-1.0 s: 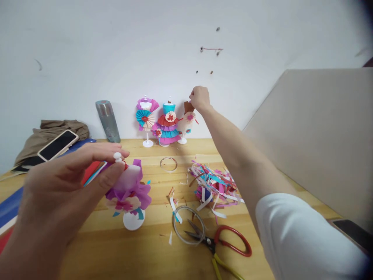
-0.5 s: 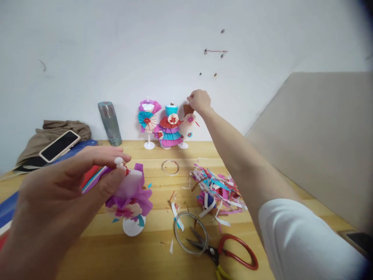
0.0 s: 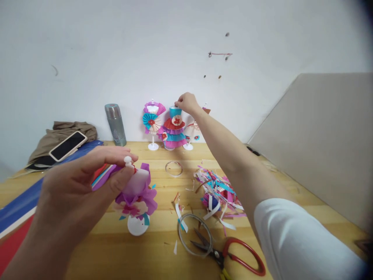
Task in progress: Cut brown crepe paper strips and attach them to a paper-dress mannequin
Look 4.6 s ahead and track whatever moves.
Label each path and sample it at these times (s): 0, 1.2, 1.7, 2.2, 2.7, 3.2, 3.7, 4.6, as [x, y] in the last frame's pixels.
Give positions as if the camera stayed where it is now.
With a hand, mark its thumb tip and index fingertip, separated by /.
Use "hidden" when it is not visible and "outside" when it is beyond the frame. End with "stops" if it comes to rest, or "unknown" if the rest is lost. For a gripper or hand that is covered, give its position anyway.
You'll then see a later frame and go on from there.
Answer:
mannequin in purple paper dress with cream rosette and blue ribbons: [136, 198] [135, 197] [134, 198] [136, 196] [134, 197] [132, 201] [130, 200] [129, 202]
right hand: [176, 103]/[178, 104] [176, 102]/[178, 105] [159, 95]/[162, 94] [153, 98]/[148, 97] [151, 99]/[148, 96] [181, 89]/[177, 85] [197, 101]/[195, 102] unknown

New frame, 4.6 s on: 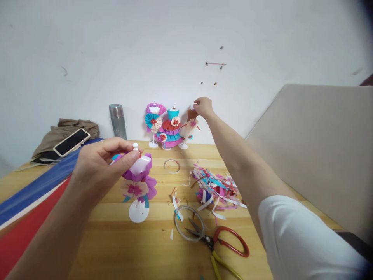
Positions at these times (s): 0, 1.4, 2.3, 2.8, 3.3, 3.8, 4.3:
mannequin in purple paper dress with cream rosette and blue ribbons: [138, 183] [130, 191] [163, 187] [167, 183] [179, 172] [178, 184] [166, 178]
left hand: [139, 152]/[136, 153] [136, 154]/[138, 158] [170, 186]/[171, 180] [176, 185]/[171, 183] [177, 185]/[171, 183] [170, 185]/[177, 179] [163, 182]/[175, 185]

